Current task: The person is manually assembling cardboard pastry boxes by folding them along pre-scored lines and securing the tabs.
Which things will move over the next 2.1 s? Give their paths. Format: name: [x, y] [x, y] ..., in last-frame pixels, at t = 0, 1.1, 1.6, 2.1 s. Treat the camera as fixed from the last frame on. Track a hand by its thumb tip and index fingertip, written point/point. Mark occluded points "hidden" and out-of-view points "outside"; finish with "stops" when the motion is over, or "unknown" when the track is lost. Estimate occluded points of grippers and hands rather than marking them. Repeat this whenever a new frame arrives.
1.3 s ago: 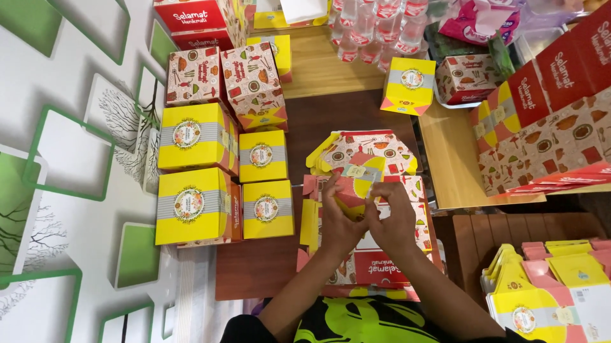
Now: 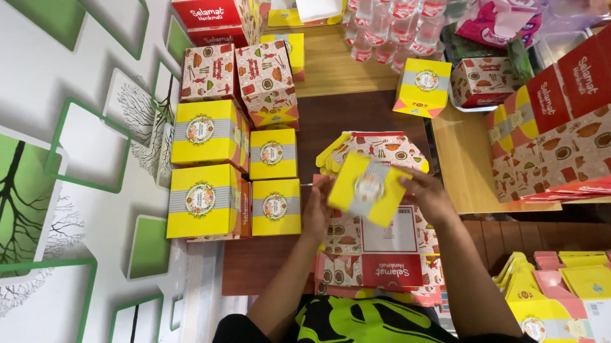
small yellow pastry box with grey stripe: [368, 189] [315, 95] stops
left hand: [313, 188]/[330, 177] [372, 215]/[367, 194] [372, 217]/[369, 195] [375, 220]/[369, 195]
right hand: [398, 179]/[393, 168] [331, 109]/[335, 110] [403, 123]/[407, 128] [405, 194]/[420, 176]

